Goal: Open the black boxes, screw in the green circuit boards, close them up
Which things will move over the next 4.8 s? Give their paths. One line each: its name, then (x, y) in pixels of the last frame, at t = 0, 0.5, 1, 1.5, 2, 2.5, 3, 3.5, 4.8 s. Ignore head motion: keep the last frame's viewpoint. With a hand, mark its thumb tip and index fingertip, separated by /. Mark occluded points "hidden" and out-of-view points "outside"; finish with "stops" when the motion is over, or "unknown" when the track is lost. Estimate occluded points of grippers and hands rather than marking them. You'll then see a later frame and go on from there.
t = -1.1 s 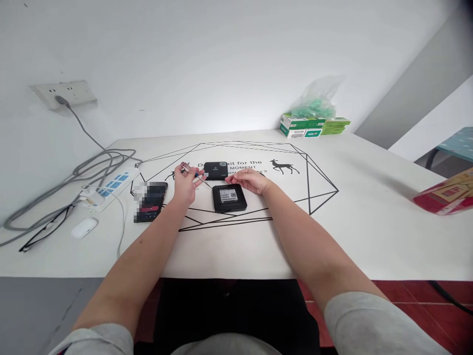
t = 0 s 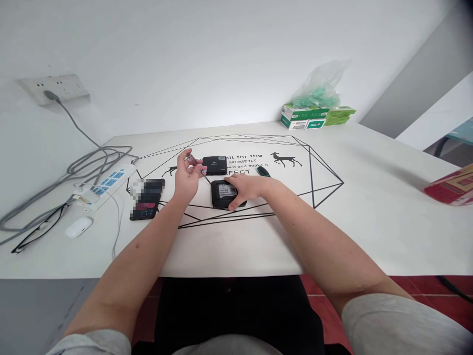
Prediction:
small red and blue screwdriver: (199, 170) (195, 168) (202, 168) (194, 176) (200, 181) (194, 182) (187, 183) (187, 183) hidden
black box cover with label and inner metal plate: (228, 192) (227, 192) (228, 192) (227, 193) (228, 192) (224, 193) (224, 192) (224, 192) (229, 217)
left hand: (201, 165)/(191, 151) (197, 161)/(183, 148) (207, 167)/(199, 152) (193, 166)/(181, 163) (201, 172)/(192, 163) (204, 179)/(205, 170) (220, 211)/(220, 182) (219, 211)/(215, 169) (216, 200)/(216, 181)
right hand: (229, 212)/(223, 188) (229, 211)/(223, 187) (228, 212)/(224, 189) (230, 212)/(221, 186) (233, 212)/(222, 185) (215, 208)/(207, 184) (216, 207)/(213, 186) (218, 204)/(215, 184) (250, 235)/(244, 213)

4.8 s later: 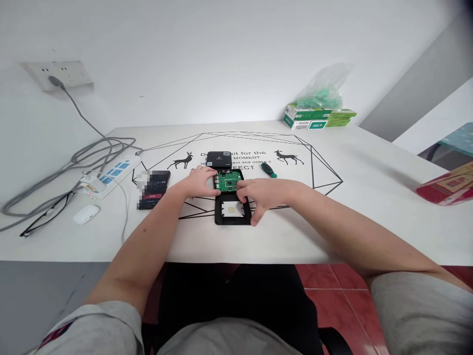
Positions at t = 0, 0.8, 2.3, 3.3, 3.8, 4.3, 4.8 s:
green and black screwdriver: (271, 174) (271, 174) hidden hidden (272, 165) (247, 163) (231, 171)
green circuit board: (229, 180) (231, 184) (235, 172) (258, 176) (262, 179) stops
left hand: (220, 194)/(220, 175) (218, 195)/(216, 166) (214, 172)/(224, 167) (222, 188)/(217, 182) (226, 184)/(223, 182) (225, 219)/(223, 206) (226, 217)/(223, 204)
right hand: (253, 227)/(248, 206) (220, 183)/(220, 185) (234, 166)/(237, 166) (258, 172)/(259, 164) (266, 167)/(270, 163) (242, 153)/(247, 139) (223, 169)/(224, 154)

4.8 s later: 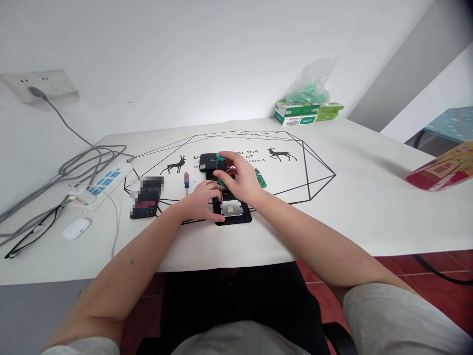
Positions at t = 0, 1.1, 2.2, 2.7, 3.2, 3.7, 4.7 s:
left hand: (223, 220)/(219, 207) (223, 220)/(220, 205) (224, 222)/(223, 203) (224, 222)/(219, 203) (224, 222)/(223, 201) (220, 218)/(221, 190) (219, 211)/(216, 189)
right hand: (215, 172)/(215, 156) (212, 179)/(213, 162) (210, 184)/(210, 170) (222, 172)/(210, 164) (226, 170)/(219, 166) (225, 169)/(218, 160) (229, 167)/(217, 158)

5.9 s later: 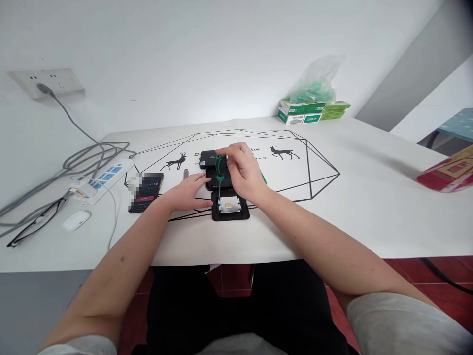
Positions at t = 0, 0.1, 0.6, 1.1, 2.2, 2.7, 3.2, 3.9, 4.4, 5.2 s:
green and black screwdriver: (220, 174) (220, 172) (223, 171) (220, 171) (223, 172) (217, 177) (217, 178) (219, 181) (218, 184) (222, 182)
left hand: (213, 205)/(210, 181) (213, 205)/(211, 181) (217, 210)/(222, 186) (218, 200)/(219, 203) (214, 206)/(219, 189) (217, 214)/(220, 199) (218, 213)/(220, 199) (219, 212)/(222, 193) (219, 212)/(227, 189) (219, 213)/(225, 189)
right hand: (233, 159)/(215, 155) (227, 160)/(216, 156) (220, 167)/(216, 154) (215, 171)/(216, 156) (216, 170)/(219, 156) (212, 177)/(212, 165) (211, 178)/(214, 166) (209, 183)/(215, 169) (220, 172)/(212, 168) (217, 174)/(218, 168)

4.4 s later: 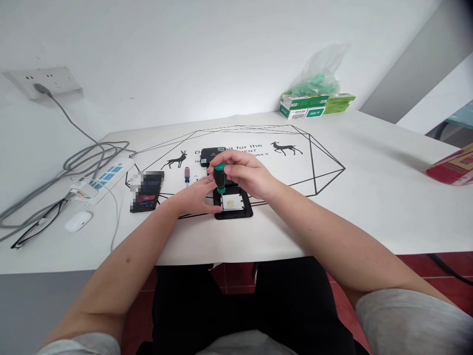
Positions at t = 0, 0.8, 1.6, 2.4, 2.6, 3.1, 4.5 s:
green and black screwdriver: (220, 181) (224, 180) (224, 179) (222, 178) (222, 177) (218, 176) (224, 171)
right hand: (221, 169)/(213, 165) (218, 171)/(219, 165) (217, 176)/(223, 163) (214, 180)/(222, 165) (219, 171)/(215, 162) (223, 168)/(215, 162) (217, 171)/(217, 155)

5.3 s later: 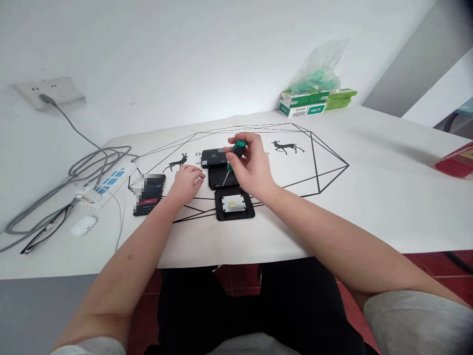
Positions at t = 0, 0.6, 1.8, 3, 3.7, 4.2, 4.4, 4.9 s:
green and black screwdriver: (234, 159) (235, 162) (230, 169) (235, 177) (240, 173) stops
left hand: (203, 179)/(206, 180) (231, 218)/(224, 206) (225, 215)/(217, 203) (225, 216)/(218, 204) (228, 214)/(217, 204) (234, 210)/(226, 198) (229, 221)/(222, 203) (216, 221)/(214, 202)
right hand: (229, 154)/(233, 140) (226, 159)/(230, 138) (222, 169)/(219, 156) (223, 176)/(233, 166) (242, 162)/(233, 161) (229, 169)/(230, 161) (227, 167)/(230, 152) (238, 165)/(233, 159)

